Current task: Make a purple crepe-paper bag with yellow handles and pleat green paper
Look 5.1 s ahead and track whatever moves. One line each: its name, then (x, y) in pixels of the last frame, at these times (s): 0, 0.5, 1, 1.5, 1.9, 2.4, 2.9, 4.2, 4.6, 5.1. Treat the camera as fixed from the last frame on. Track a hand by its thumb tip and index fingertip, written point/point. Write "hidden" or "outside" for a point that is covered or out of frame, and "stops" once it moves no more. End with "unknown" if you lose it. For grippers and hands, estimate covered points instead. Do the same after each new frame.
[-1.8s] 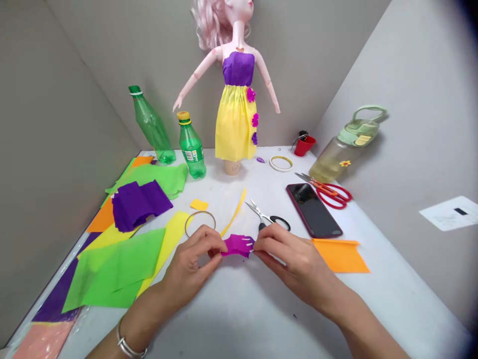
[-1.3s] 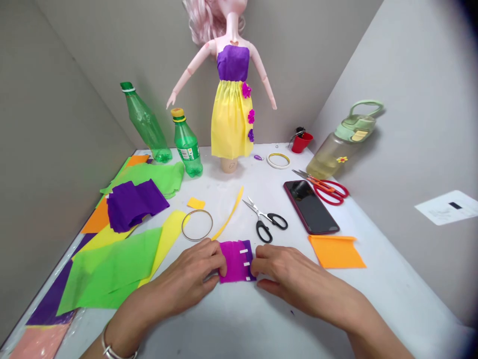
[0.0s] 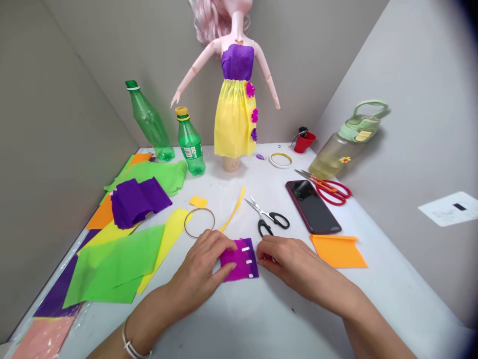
magenta and purple crepe-paper piece: (240, 259) (243, 259) (241, 260) (241, 260) (240, 262) (239, 261) (232, 268) stops
thin roll of double-sided tape: (199, 222) (199, 222) (199, 222) (199, 222) (199, 222) (199, 222) (199, 222) (222, 234) (221, 232) (233, 236)
left hand: (233, 263)/(236, 257) (240, 277)/(248, 278) (242, 284)/(246, 275) (244, 279)/(243, 269) (228, 262)/(235, 266) (230, 273)/(235, 277) (194, 248)/(204, 243) (227, 256)/(231, 258) (225, 257)/(233, 257) (224, 258)/(241, 242)
right hand: (267, 258)/(273, 271) (273, 271)/(260, 281) (258, 265)/(256, 274) (251, 265)/(253, 275) (261, 262)/(257, 270) (261, 273)/(258, 282) (252, 254)/(253, 264) (248, 254)/(240, 247) (246, 250)/(238, 250) (244, 260)/(232, 258)

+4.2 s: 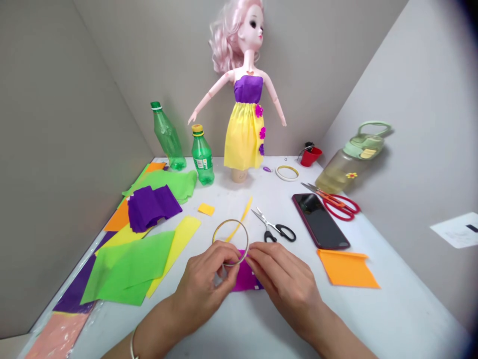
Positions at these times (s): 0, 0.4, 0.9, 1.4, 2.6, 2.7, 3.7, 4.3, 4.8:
thin roll of double-sided tape: (230, 242) (229, 240) (241, 244) (220, 230) (222, 227) (226, 228) (229, 228) (209, 218) (210, 217)
small black-handled scissors: (270, 225) (270, 225) (270, 225) (269, 228) (254, 262) (253, 262) (253, 269) (255, 266) (245, 259)
left hand: (234, 264)/(238, 266) (233, 265)/(240, 265) (232, 266)/(249, 250) (215, 238)/(208, 237) (216, 238)/(212, 234) (219, 243)/(214, 237) (225, 249)/(214, 244) (213, 235)/(211, 232) (220, 241)/(219, 241)
right hand: (254, 264)/(247, 255) (253, 259)/(245, 258) (251, 268)/(240, 266) (279, 242)/(278, 234) (280, 265)/(249, 273) (279, 264)/(253, 277) (268, 289)/(244, 276) (255, 289)/(237, 261) (241, 284)/(236, 268)

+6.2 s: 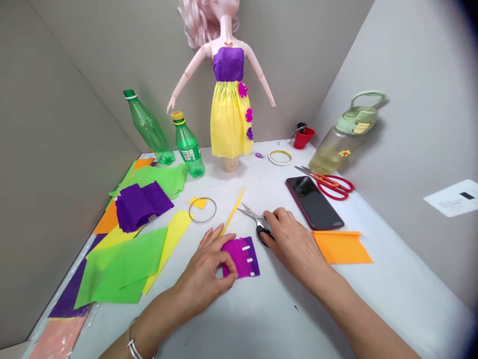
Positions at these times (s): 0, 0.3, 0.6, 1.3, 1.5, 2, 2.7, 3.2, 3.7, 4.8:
left hand: (232, 271)/(233, 275) (231, 270)/(232, 276) (232, 271)/(232, 276) (229, 268)/(232, 275) (225, 274)/(234, 274) (218, 278)/(238, 270) (218, 279)/(237, 271) (221, 282)/(235, 280) (228, 269)/(227, 264) (215, 252)/(221, 256)
right hand: (267, 232)/(266, 223) (266, 232)/(266, 223) (251, 248)/(253, 252) (238, 268)/(240, 274) (237, 268)/(240, 276) (244, 264)/(243, 273) (242, 266)/(242, 275) (242, 271)/(239, 276) (243, 272)/(236, 272) (242, 265)/(247, 269)

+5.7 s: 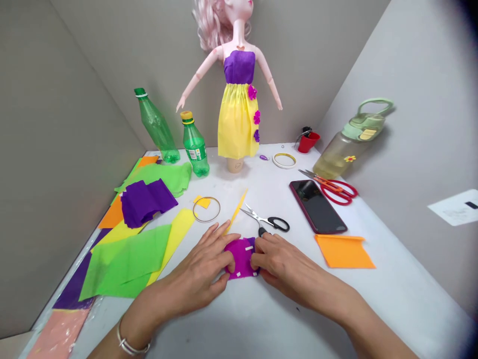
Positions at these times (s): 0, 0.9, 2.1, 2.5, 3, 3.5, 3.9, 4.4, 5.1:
magenta and purple crepe-paper piece: (241, 257) (236, 258) (236, 256) (237, 252) (243, 258) (236, 258) (235, 246) (234, 238) (239, 253)
left hand: (222, 271)/(236, 270) (217, 256)/(227, 259) (212, 276)/(238, 265) (230, 292)/(239, 252) (212, 273)/(234, 265) (213, 256)/(234, 254) (226, 268)/(238, 238) (221, 238)/(225, 238) (229, 241)/(225, 239)
right hand: (266, 268)/(261, 278) (248, 262)/(247, 271) (244, 265)/(239, 272) (248, 257)/(245, 263) (272, 262)/(254, 265) (252, 255)/(242, 260) (255, 240)/(245, 241) (254, 235)/(247, 236) (249, 240)/(251, 243)

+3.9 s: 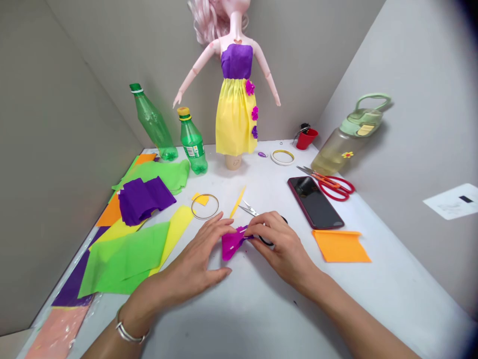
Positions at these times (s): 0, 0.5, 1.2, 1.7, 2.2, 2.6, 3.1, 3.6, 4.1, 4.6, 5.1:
magenta and purple crepe-paper piece: (234, 242) (233, 234) (237, 249) (234, 264) (232, 267) (231, 269) stops
left hand: (224, 263)/(236, 234) (220, 234)/(223, 235) (227, 237)/(223, 235) (229, 243)/(224, 248) (237, 257)/(233, 244) (231, 249)/(231, 249) (230, 251)/(235, 255) (231, 250)/(234, 252) (230, 253)/(237, 246) (232, 256)/(234, 259) (231, 253)/(233, 254)
right hand: (253, 235)/(244, 236) (253, 231)/(245, 232) (247, 235)/(249, 239) (244, 248)/(242, 249) (240, 248)/(242, 252) (239, 250)/(242, 254) (239, 250)/(240, 256) (239, 251)/(239, 257) (242, 254)/(243, 260) stops

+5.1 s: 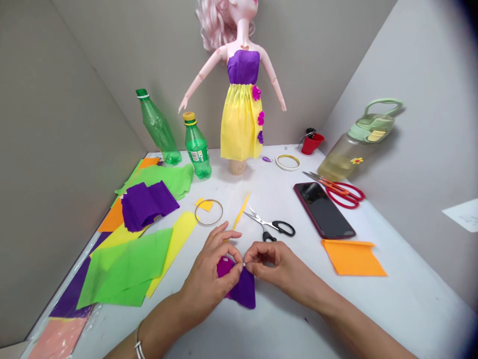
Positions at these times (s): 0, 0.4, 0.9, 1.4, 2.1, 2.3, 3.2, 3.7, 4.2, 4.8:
magenta and purple crepe-paper piece: (240, 284) (241, 285) (241, 284) (241, 285) (241, 284) (249, 292) (249, 288) stops
left hand: (237, 264)/(239, 265) (235, 262)/(240, 265) (235, 262)/(240, 266) (234, 262)/(241, 266) (225, 251)/(226, 252) (225, 248)/(230, 256) (238, 264)/(238, 252) (247, 274)/(245, 261) (243, 274)/(244, 260) (242, 272)/(243, 260)
right hand: (247, 267)/(249, 273) (246, 263)/(247, 270) (246, 264)/(248, 271) (247, 264)/(248, 270) (250, 266)/(254, 271) (253, 269)/(256, 273) (260, 266)/(263, 267) (254, 273)/(250, 273) (250, 275)/(250, 278) (252, 272)/(251, 277)

